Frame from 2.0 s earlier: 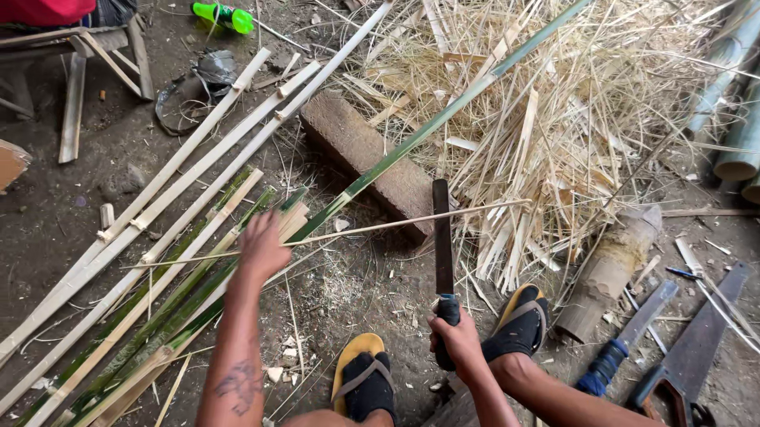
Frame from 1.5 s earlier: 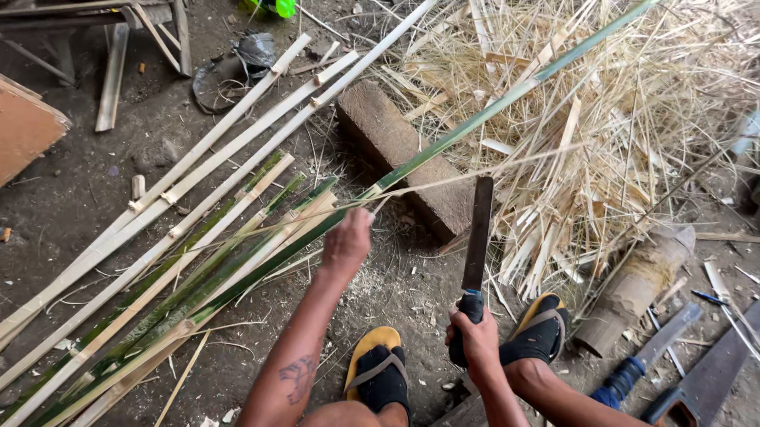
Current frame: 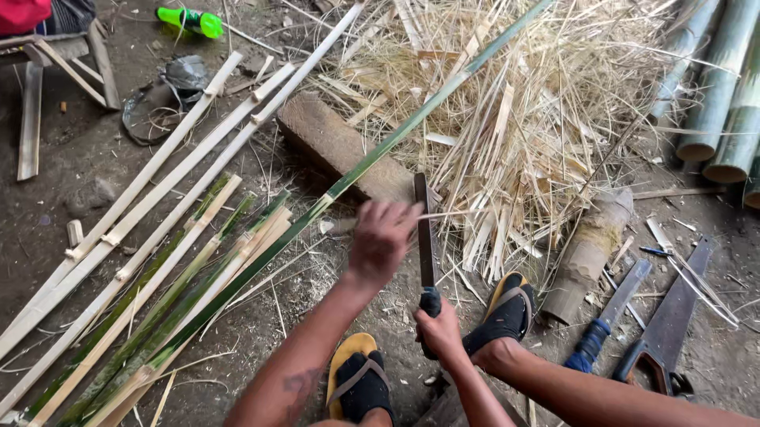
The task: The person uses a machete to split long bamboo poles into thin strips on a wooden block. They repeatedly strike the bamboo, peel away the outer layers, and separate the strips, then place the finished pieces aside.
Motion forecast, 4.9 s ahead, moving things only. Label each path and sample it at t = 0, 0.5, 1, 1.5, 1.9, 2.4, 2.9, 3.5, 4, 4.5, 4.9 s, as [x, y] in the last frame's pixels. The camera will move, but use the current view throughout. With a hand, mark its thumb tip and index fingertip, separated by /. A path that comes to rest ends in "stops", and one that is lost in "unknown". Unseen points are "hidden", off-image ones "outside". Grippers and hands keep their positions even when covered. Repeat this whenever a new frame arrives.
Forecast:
machete with dark handle: [426, 259] [469, 243] [440, 256] [441, 257] [424, 250] [375, 255] [357, 241] [329, 248] [344, 214] [245, 282] [222, 312]
long bamboo strip, green on one side: [327, 200] [327, 200] [398, 184] [388, 205] [391, 182] [330, 216] [420, 127] [391, 154] [389, 156] [376, 153] [387, 151]
left hand: [401, 220]/[415, 203] [276, 274]/[270, 244] [390, 191]/[385, 164] [292, 302]/[285, 286] [344, 245]/[311, 202] [292, 251]/[286, 252] [260, 249]/[248, 239] [386, 173]/[381, 153] [384, 167]/[387, 159] [377, 163]/[384, 157] [387, 164]/[393, 156]
right hand: [417, 311]/[424, 312] [449, 278]/[455, 282] [421, 291]/[430, 295] [419, 290]/[428, 294] [404, 302]/[414, 291] [370, 295]/[379, 293] [359, 278]/[365, 274] [352, 289]/[351, 283] [362, 268]/[361, 261] [288, 302]/[290, 296] [265, 331]/[266, 320]

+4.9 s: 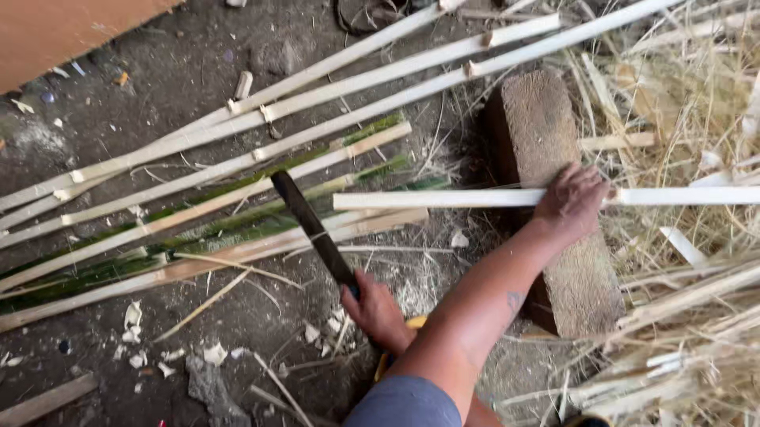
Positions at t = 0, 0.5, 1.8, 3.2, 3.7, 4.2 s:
machete with dark handle: [323, 244] [502, 214] [341, 248] [412, 229] [528, 198] [374, 237]
left hand: [590, 201]/[605, 195] [587, 184]/[595, 189] [599, 198]/[606, 180] [589, 195]/[589, 205] [593, 195]/[596, 199] [580, 194]/[586, 193]
right hand: [346, 289]/[353, 277] [492, 273]/[501, 256] [359, 298]/[365, 292] [392, 267]/[396, 270] [482, 275]/[480, 269] [374, 270]/[377, 267]

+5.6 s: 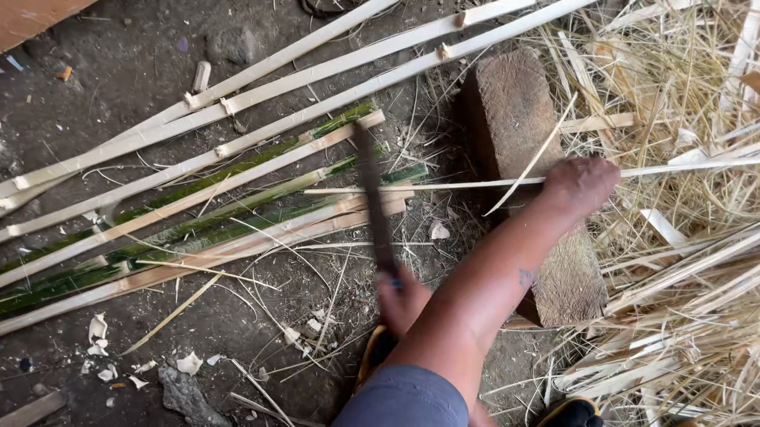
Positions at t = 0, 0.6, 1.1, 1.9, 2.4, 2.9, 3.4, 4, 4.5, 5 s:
machete with dark handle: [381, 231] [485, 200] [312, 211] [529, 284] [578, 324] [503, 310] [438, 321] [570, 303] [561, 275] [535, 273]
long bamboo strip, green on one side: [620, 173] [615, 177] [604, 168] [712, 161] outside outside [755, 254] [737, 244] [749, 225] [719, 225]
left hand: [590, 183]/[594, 180] [592, 180]/[590, 185] [578, 178]/[582, 175] [399, 189]/[382, 162] [433, 267]/[423, 256] [425, 284]/[415, 278] [382, 275]/[374, 274] [355, 265]/[349, 265] [343, 257]/[337, 257] [322, 268]/[317, 267]
right hand: [378, 278]/[384, 277] [461, 274]/[466, 281] [324, 255]/[331, 255] [495, 301]/[502, 303] [506, 377]/[547, 368] [502, 392]/[524, 389] [487, 386]/[514, 386] [544, 358]/[572, 366] [551, 343]/[586, 352] [513, 339]/[542, 344]

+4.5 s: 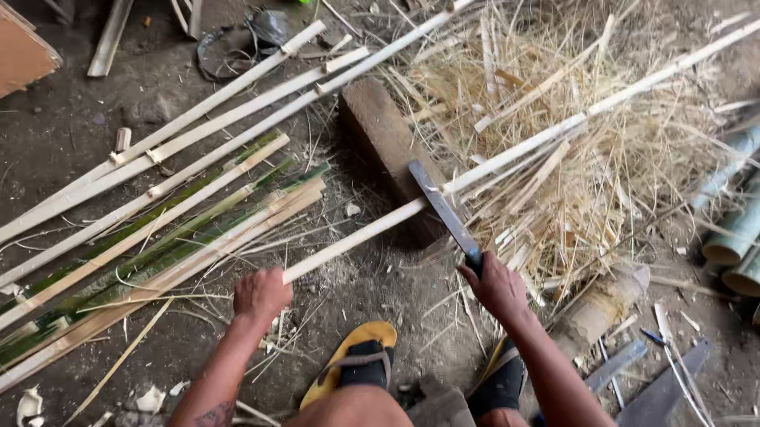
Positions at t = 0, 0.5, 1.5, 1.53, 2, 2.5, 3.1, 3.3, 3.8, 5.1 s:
machete with dark handle: [449, 219] [433, 224] [502, 219] [495, 210] [484, 220] [460, 219] [459, 219] [374, 271] [485, 208] [403, 249]
long bamboo strip, green on one side: [522, 149] [511, 156] [447, 206] [436, 200] [426, 214] [427, 212] [401, 218] [390, 230] [385, 221] [365, 238]
left hand: [284, 279]/[277, 283] [266, 297]/[259, 301] [270, 294]/[262, 298] [269, 294]/[261, 297] [294, 287]/[287, 290] [267, 307]/[261, 314] [270, 288]/[255, 290] [277, 287]/[269, 298] [333, 255]/[318, 233] [289, 276]/[279, 280]
right hand: [462, 266]/[484, 264] [439, 274]/[458, 272] [495, 251]/[516, 254] [496, 251]/[518, 253] [481, 261]/[498, 262] [479, 268]/[485, 274] [463, 272]/[480, 273] [416, 303]/[428, 300] [485, 263]/[500, 252] [449, 295]/[448, 284]

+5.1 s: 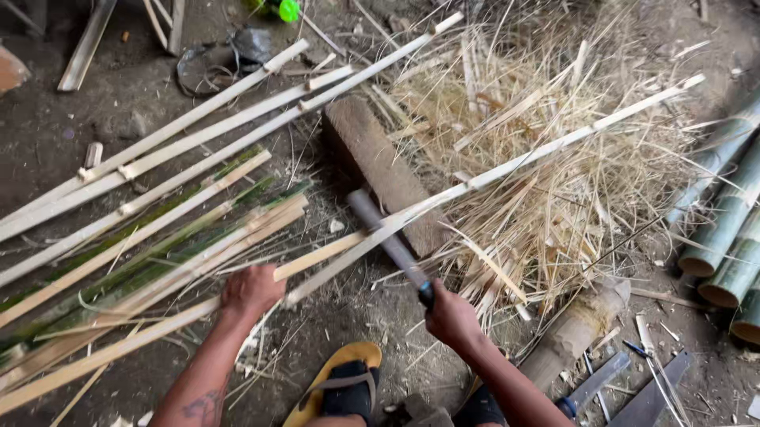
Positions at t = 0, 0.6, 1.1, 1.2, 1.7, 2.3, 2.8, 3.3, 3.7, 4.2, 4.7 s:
machete with dark handle: [395, 250] [449, 220] [480, 214] [450, 223] [445, 221] [383, 261] [431, 234] [392, 270] [423, 250] [420, 244] [454, 227]
long bamboo strip, green on one side: [356, 238] [356, 231] [361, 233] [372, 229] [360, 233] [332, 246] [341, 251] [333, 259] [330, 262] [324, 255] [332, 252]
left hand: [277, 278]/[268, 282] [233, 296]/[224, 299] [351, 246]/[337, 244] [362, 241]/[346, 247] [305, 271]/[298, 265] [290, 275]/[282, 275] [302, 277]/[291, 276] [283, 283]/[273, 285] [279, 289]/[270, 296] [265, 288]/[256, 292] [324, 266]/[317, 257]
right hand: [442, 297]/[440, 286] [475, 274]/[480, 272] [477, 271]/[485, 267] [461, 278]/[467, 273] [453, 289]/[460, 278] [443, 301]/[441, 287] [450, 292]/[452, 291] [455, 303]/[453, 292] [462, 303]/[462, 292] [455, 301]/[455, 291] [461, 293]/[471, 288]

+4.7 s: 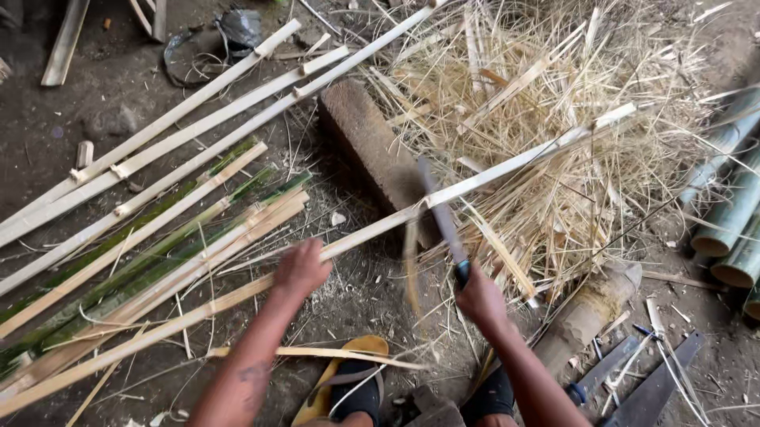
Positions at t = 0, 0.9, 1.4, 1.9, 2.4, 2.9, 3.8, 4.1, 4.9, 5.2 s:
machete with dark handle: [444, 222] [439, 223] [468, 189] [443, 223] [414, 237] [457, 226] [465, 207] [422, 219] [446, 269] [454, 277]
long bamboo strip, green on one side: [323, 253] [299, 279] [285, 268] [286, 282] [269, 285] [261, 300] [245, 299] [255, 287] [239, 274] [191, 302]
left hand: [316, 267]/[308, 258] [262, 296]/[254, 296] [327, 263]/[321, 265] [299, 282]/[292, 282] [280, 291]/[272, 292] [249, 302]/[237, 307] [229, 319]/[221, 315] [286, 284]/[271, 283] [308, 213]/[303, 204] [309, 340]/[305, 309]
right hand: [455, 288]/[464, 282] [463, 274]/[468, 259] [467, 263]/[477, 252] [455, 275]/[472, 269] [435, 290]/[455, 282] [459, 270]/[478, 271] [467, 258]/[487, 261] [433, 276]/[448, 276] [429, 293]/[431, 312] [435, 298]/[434, 313]

